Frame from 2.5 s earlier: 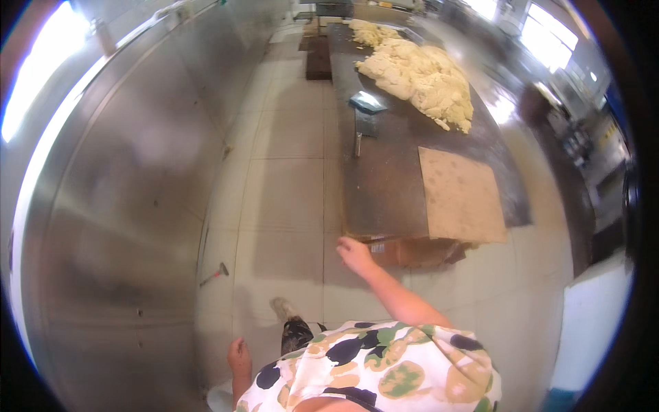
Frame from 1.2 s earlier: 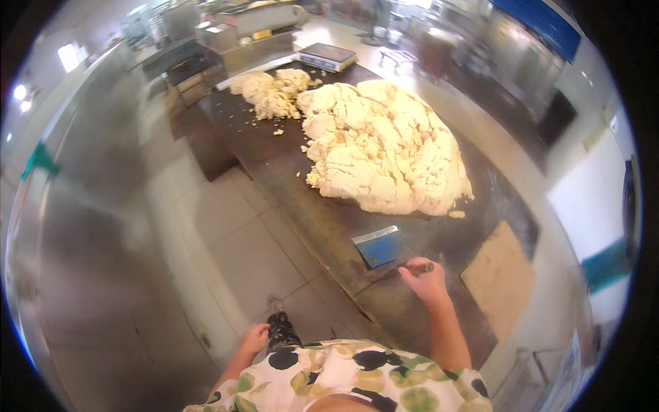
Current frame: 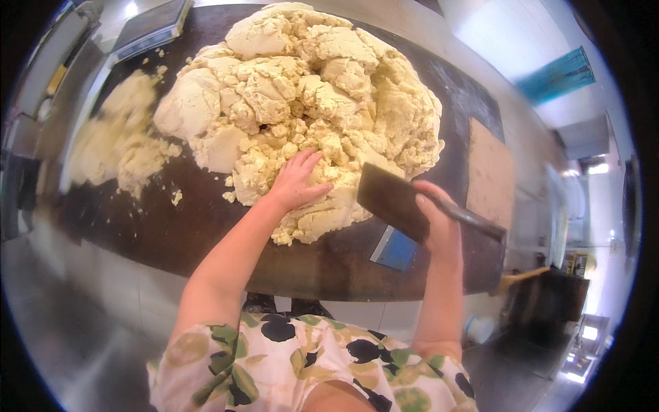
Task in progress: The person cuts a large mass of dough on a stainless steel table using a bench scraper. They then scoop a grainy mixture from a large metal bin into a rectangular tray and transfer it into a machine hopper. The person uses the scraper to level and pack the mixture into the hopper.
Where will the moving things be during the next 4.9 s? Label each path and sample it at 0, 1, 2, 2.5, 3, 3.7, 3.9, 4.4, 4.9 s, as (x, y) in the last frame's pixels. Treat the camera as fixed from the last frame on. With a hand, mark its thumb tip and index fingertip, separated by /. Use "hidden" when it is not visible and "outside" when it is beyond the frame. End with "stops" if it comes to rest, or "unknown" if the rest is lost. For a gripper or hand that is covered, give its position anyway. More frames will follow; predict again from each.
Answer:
cleaver with metal handle: (404, 206) (324, 187) (354, 219) (330, 186) (273, 135) (372, 96) (379, 110) stops
large dough chunk: (309, 209) (292, 210) (289, 212) (268, 199) (268, 197) (273, 209) (273, 206) (246, 197) (187, 192)
left hand: (326, 185)/(317, 154) (309, 205)/(300, 172) (300, 215)/(302, 191) (295, 230)/(297, 206) (292, 223)/(292, 207) (276, 182)/(274, 172) (274, 167)/(265, 168) (227, 179)/(238, 169) (161, 166)/(179, 153)
right hand: (421, 197)/(419, 184) (319, 198)/(317, 196) (351, 206)/(351, 206) (325, 180)/(326, 176) (247, 129)/(251, 129) (369, 122)/(358, 116) (370, 150)/(365, 135) (290, 203)/(284, 185) (187, 189)/(211, 159)

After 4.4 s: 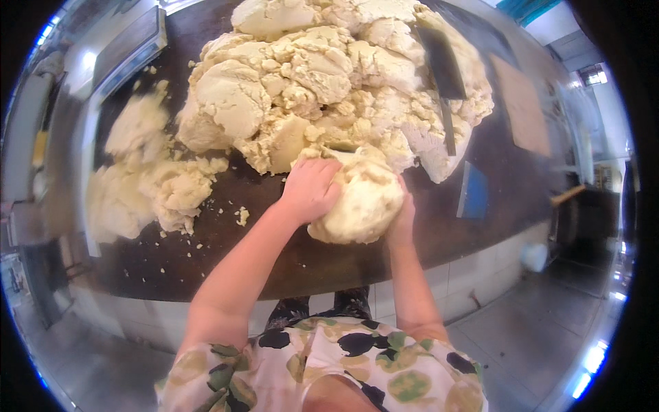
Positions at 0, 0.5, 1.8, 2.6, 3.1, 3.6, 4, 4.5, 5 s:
large dough chunk: (352, 196) (300, 212) (269, 196) hidden hidden hidden hidden hidden hidden
small crumbly dough lump: (179, 191) (179, 191) (179, 191) (179, 191) (179, 191) (185, 193) (177, 216) (195, 202) (190, 175)
left hand: (332, 184)/(335, 169) (240, 193)/(254, 171) (188, 338)/(113, 266) unknown
right hand: (409, 192)/(389, 173) (308, 214)/(320, 169) (256, 212)/(238, 200) unknown

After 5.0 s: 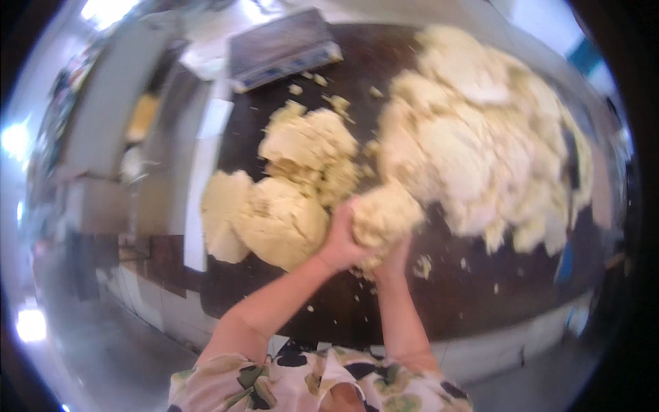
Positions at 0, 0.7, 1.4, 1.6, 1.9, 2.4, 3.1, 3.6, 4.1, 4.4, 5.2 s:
small crumbly dough lump: (384, 217) (47, 64) (60, 87) (60, 87) (60, 87) hidden hidden hidden hidden hidden hidden
rectangular metal scoop tray: hidden hidden hidden hidden hidden (64, 148) (64, 148) (46, 168) (42, 228) (48, 260) (56, 255)

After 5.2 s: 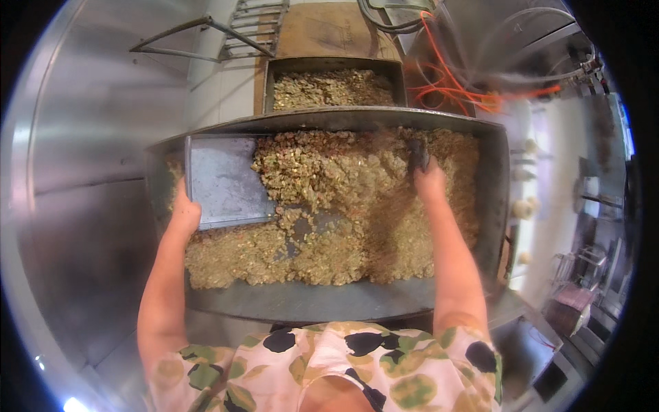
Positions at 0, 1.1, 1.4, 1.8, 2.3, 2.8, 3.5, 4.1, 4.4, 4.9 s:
rectangular metal scoop tray: (232, 180) (320, 205) (321, 207) (321, 208) (333, 247) (328, 284) outside outside outside outside
small steel bench scraper: (418, 158) (423, 185) (440, 187) stops
heap of grainy nut filling: (324, 170) (328, 201) (327, 201) (324, 200) (339, 215) (339, 235) (508, 400) outside stops
left hand: (194, 200)/(190, 173) (287, 234)/(281, 216) (286, 232)/(283, 217) (283, 236)/(279, 220) (267, 275)/(269, 238) (261, 299)/(265, 273) outside outside unknown
right hand: (418, 168)/(427, 162) (416, 201)/(426, 184) (381, 196)/(384, 188) (378, 196)/(382, 185) (435, 251)/(429, 225) (435, 292)/(427, 266) outside outside outside outside

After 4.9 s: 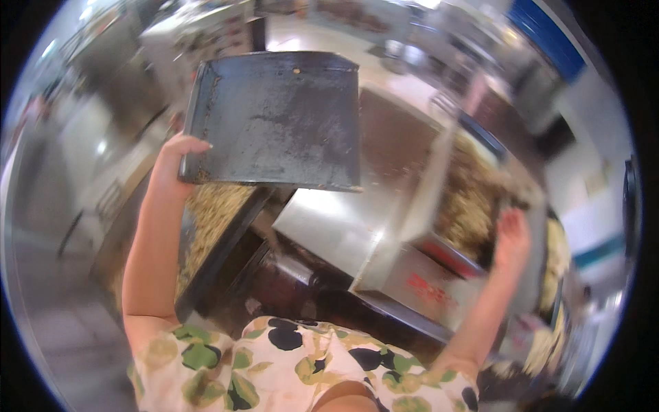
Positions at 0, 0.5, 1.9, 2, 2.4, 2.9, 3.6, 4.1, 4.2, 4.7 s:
rectangular metal scoop tray: (274, 122) (110, 296) (101, 304) (99, 299) (113, 257) (146, 254) (170, 214) (168, 212) (177, 214) (155, 230)
small steel bench scraper: (211, 166) (211, 166) (211, 166) (211, 166) (211, 166) (211, 164) (180, 183) (157, 272) (156, 293) (153, 303)
left hand: (196, 143)/(198, 133) (101, 324)/(95, 313) (96, 320)/(87, 316) (98, 317)/(86, 310) (104, 281)/(95, 273) (136, 274)/(136, 274) (169, 235)/(176, 240) (141, 270)/(144, 269) (142, 292)/(143, 291) (142, 303)/(154, 314)
right hand: (518, 218)/(513, 209) (242, 180)/(239, 181) (195, 217)/(200, 217) (195, 216)/(200, 216) (198, 216)/(203, 214) (201, 162)/(208, 153) (163, 179)/(167, 178) (175, 239)/(173, 227) (189, 246)/(187, 240) (175, 217)/(171, 216)

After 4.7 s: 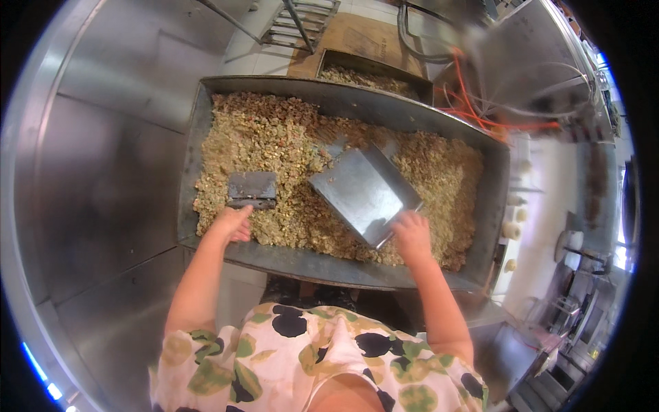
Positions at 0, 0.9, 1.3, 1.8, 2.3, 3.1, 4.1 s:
rectangular metal scoop tray: (366, 195) (404, 169) (355, 158) (353, 157) (354, 158) (353, 167) (361, 170)
small steel bench scraper: (252, 190) (229, 156) (213, 115) (227, 104) (270, 112) (243, 159) (298, 151)
left hand: (249, 203)/(245, 221) (229, 163)/(220, 164) (212, 125)/(202, 126) (228, 115)/(220, 113) (266, 124)/(261, 118) (245, 173)/(236, 168) (296, 140)/(285, 119)
right hand: (398, 230)/(397, 223) (437, 175)/(444, 170) (387, 164)/(391, 159) (387, 163)/(391, 159) (383, 161)/(386, 156) (389, 172)/(394, 164) (395, 177)/(403, 165)

